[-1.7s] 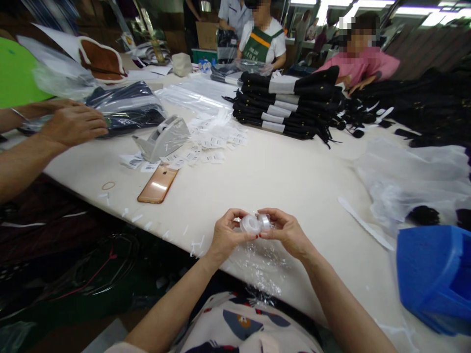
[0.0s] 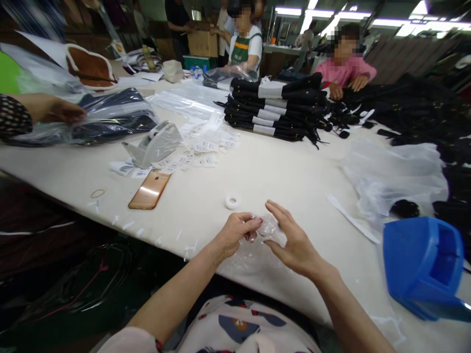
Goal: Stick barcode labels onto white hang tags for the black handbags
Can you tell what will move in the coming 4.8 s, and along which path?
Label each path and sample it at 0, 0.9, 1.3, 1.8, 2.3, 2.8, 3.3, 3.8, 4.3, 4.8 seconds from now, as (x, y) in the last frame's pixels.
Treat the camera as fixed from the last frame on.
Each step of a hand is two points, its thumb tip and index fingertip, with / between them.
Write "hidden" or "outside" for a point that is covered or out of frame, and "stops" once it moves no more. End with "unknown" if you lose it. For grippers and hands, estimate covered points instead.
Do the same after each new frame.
clear tape roll with white core: (233, 201) (233, 201) (233, 201) (233, 201) (233, 200) (258, 218) (279, 244) (286, 259) (275, 245) (272, 246)

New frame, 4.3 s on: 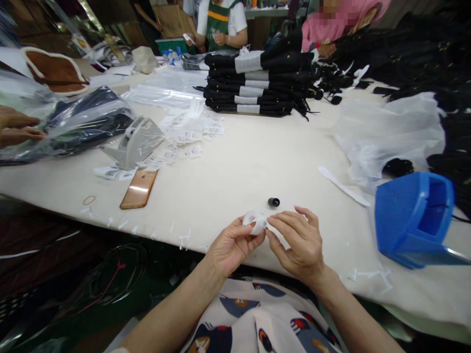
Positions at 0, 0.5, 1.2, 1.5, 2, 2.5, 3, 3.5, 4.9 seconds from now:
clear tape roll with white core: (255, 223) (253, 224) (251, 226) (253, 228) (253, 229) (252, 229) (246, 227) (248, 223) (254, 229)
black tape dispenser spindle: (274, 202) (274, 202) (274, 202) (274, 202) (274, 202) (274, 202) (275, 200) (272, 213) (265, 230)
left hand: (255, 228)/(253, 217) (255, 229)/(251, 219) (250, 231)/(248, 220) (251, 234)/(251, 223) (254, 237)/(252, 217) (249, 233)/(253, 215) (247, 224)/(246, 216) (250, 223)/(248, 213) (259, 244)/(256, 218)
right hand: (273, 233)/(268, 224) (271, 226)/(265, 226) (267, 232)/(260, 227) (268, 229)/(262, 229) (264, 229)/(261, 231) (253, 241)/(260, 240) (271, 204)/(273, 196) (272, 223)/(275, 208) (271, 240)/(266, 227)

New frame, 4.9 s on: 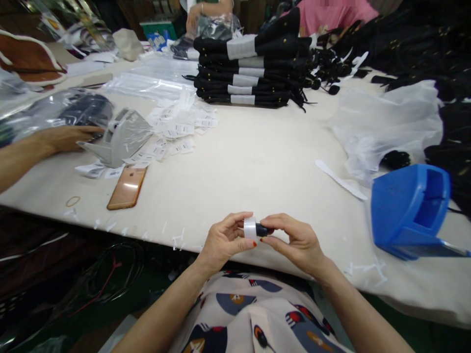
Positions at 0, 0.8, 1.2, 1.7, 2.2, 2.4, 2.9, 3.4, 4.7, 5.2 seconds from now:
clear tape roll with white core: (250, 228) (255, 241) (257, 227) (259, 225) (257, 224) (256, 227) (255, 223) (255, 220) (255, 233) (255, 228)
black tape dispenser spindle: (261, 229) (263, 242) (262, 229) (259, 223) (258, 222) (255, 224) (253, 214) (254, 209) (255, 231) (256, 227)
left hand: (255, 244)/(252, 216) (259, 257)/(260, 230) (262, 240)/(261, 213) (261, 231)/(266, 217) (252, 208)/(257, 211) (250, 211)/(252, 217) (247, 216)/(251, 221) (247, 214)/(253, 216) (248, 221)/(248, 227) (249, 214)/(247, 222)
right hand: (268, 240)/(263, 227) (267, 253)/(268, 245) (265, 237)/(266, 226) (282, 221)/(276, 215) (264, 217)/(259, 218) (262, 218)/(257, 220) (261, 218)/(254, 215) (261, 214)/(252, 212) (261, 225)/(257, 227) (257, 220)/(257, 225)

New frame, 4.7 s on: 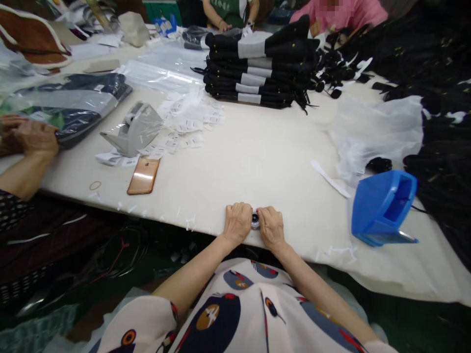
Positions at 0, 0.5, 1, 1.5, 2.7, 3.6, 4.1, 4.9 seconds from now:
clear tape roll with white core: (255, 220) (255, 216) (256, 222) (258, 220) (306, 223) (412, 196) (404, 199) (411, 199)
black tape dispenser spindle: (255, 218) (255, 214) (256, 219) (257, 220) (299, 219) (400, 192) (394, 197) hidden
left hand: (250, 210)/(249, 215) (251, 204)/(248, 210) (249, 211)/(248, 217) (254, 209)/(252, 215) (310, 236)/(302, 221) (303, 242)/(307, 221) (302, 240)/(308, 221) (301, 237)/(307, 221)
right hand: (260, 213)/(256, 215) (257, 209)/(256, 213) (264, 216)/(259, 217) (264, 215)/(258, 214) (300, 237)/(309, 216) (402, 202)/(404, 187) (394, 204)/(395, 191) (407, 199)/(404, 197)

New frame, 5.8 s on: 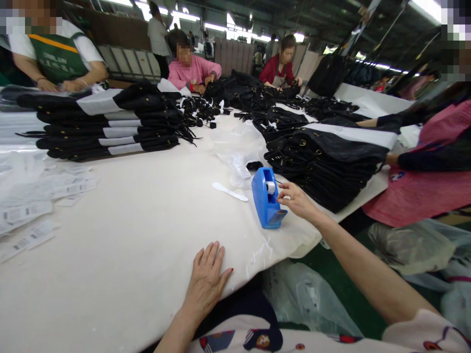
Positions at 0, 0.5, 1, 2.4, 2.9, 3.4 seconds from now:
right hand: (279, 198)/(278, 201) (285, 217)/(280, 216) (299, 226)/(290, 223) (237, 169)/(241, 168) (224, 168)/(227, 169) (312, 200)/(300, 196)

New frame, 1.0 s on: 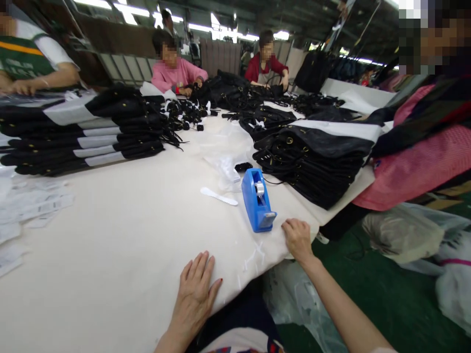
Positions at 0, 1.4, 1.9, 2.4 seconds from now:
right hand: (291, 226)/(282, 224) (226, 172)/(230, 170) (210, 172)/(214, 173) (300, 201)/(289, 197)

